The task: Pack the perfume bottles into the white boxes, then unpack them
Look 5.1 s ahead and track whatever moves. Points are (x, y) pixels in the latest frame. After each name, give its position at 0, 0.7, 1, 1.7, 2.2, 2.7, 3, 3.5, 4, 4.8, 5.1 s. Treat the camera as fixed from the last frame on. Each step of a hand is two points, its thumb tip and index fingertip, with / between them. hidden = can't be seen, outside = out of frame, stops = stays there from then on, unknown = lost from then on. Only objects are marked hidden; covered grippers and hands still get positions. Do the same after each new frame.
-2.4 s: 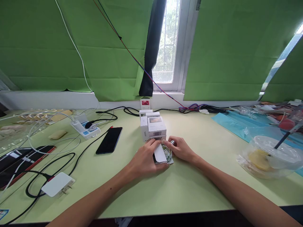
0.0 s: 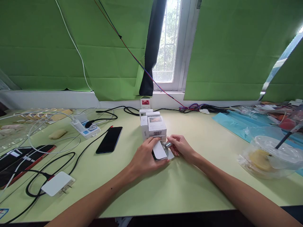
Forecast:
right hand: (166, 136)/(171, 145) (166, 137)/(170, 146) (165, 137)/(169, 146) (164, 138)/(169, 146) (167, 136)/(167, 145) (166, 138)/(166, 146) (166, 139)/(166, 146) (165, 141)/(166, 149) (163, 143)/(164, 151) (163, 145)/(168, 153) (162, 145)/(168, 154)

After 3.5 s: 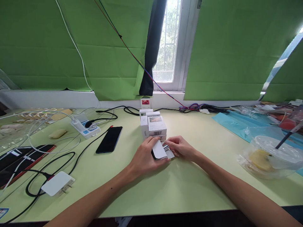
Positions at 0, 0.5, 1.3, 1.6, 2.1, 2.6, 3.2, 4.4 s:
right hand: (165, 141)/(166, 149) (163, 142)/(164, 151) (163, 145)/(168, 153) (162, 145)/(168, 153) (162, 145)/(167, 154) (162, 146)/(167, 155) (162, 146)/(167, 155) (170, 141)/(164, 148)

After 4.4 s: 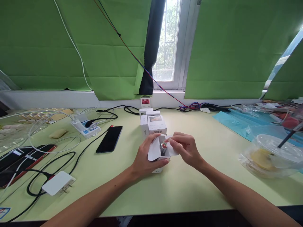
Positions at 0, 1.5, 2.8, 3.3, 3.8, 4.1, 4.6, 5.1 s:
left hand: (169, 159)/(161, 136) (167, 160)/(162, 138) (165, 162)/(162, 137) (165, 157)/(162, 136) (164, 156)/(161, 137) (164, 156)/(162, 137) (164, 156)/(166, 139) (164, 154)/(165, 141)
right hand: (170, 140)/(164, 147) (166, 147)/(165, 154) (172, 143)/(167, 138) (174, 143)/(168, 138) (174, 142)/(168, 139) (173, 143)/(167, 139) (170, 146)/(165, 139) (171, 146)/(166, 139)

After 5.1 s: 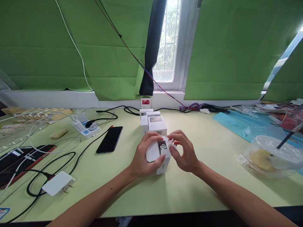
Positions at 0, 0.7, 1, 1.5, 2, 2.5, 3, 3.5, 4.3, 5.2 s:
left hand: (164, 155)/(165, 141) (163, 154)/(163, 141) (157, 148)/(159, 145) (164, 153)/(163, 135) (164, 155)/(161, 137) (166, 156)/(159, 135) (167, 156)/(161, 132) (172, 168)/(162, 131) (170, 162)/(162, 132) (166, 153)/(163, 138)

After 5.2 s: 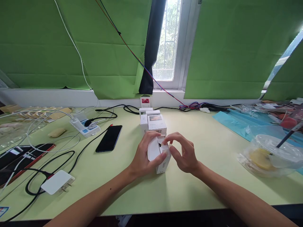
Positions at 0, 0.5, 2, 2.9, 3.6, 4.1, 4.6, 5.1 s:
left hand: (166, 152)/(162, 137) (163, 150)/(161, 141) (147, 145)/(155, 135) (158, 149)/(161, 140) (159, 149)/(163, 141) (161, 149)/(162, 140) (159, 149)/(159, 141) (159, 150)/(158, 141)
right hand: (171, 146)/(166, 143) (169, 150)/(165, 144) (167, 151)/(161, 142) (164, 151)/(161, 136) (163, 153)/(161, 135) (164, 154)/(161, 136) (162, 153)/(160, 136) (161, 154)/(159, 138)

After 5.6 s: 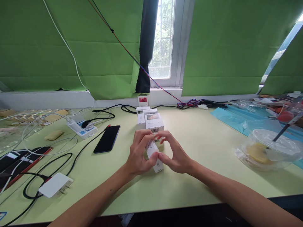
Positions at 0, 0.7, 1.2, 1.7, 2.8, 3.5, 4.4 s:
right hand: (157, 153)/(155, 137) (157, 154)/(154, 139) (157, 154)/(153, 139) (157, 155)/(154, 139) (157, 155)/(154, 143) (156, 155)/(155, 141) (157, 157)/(152, 144)

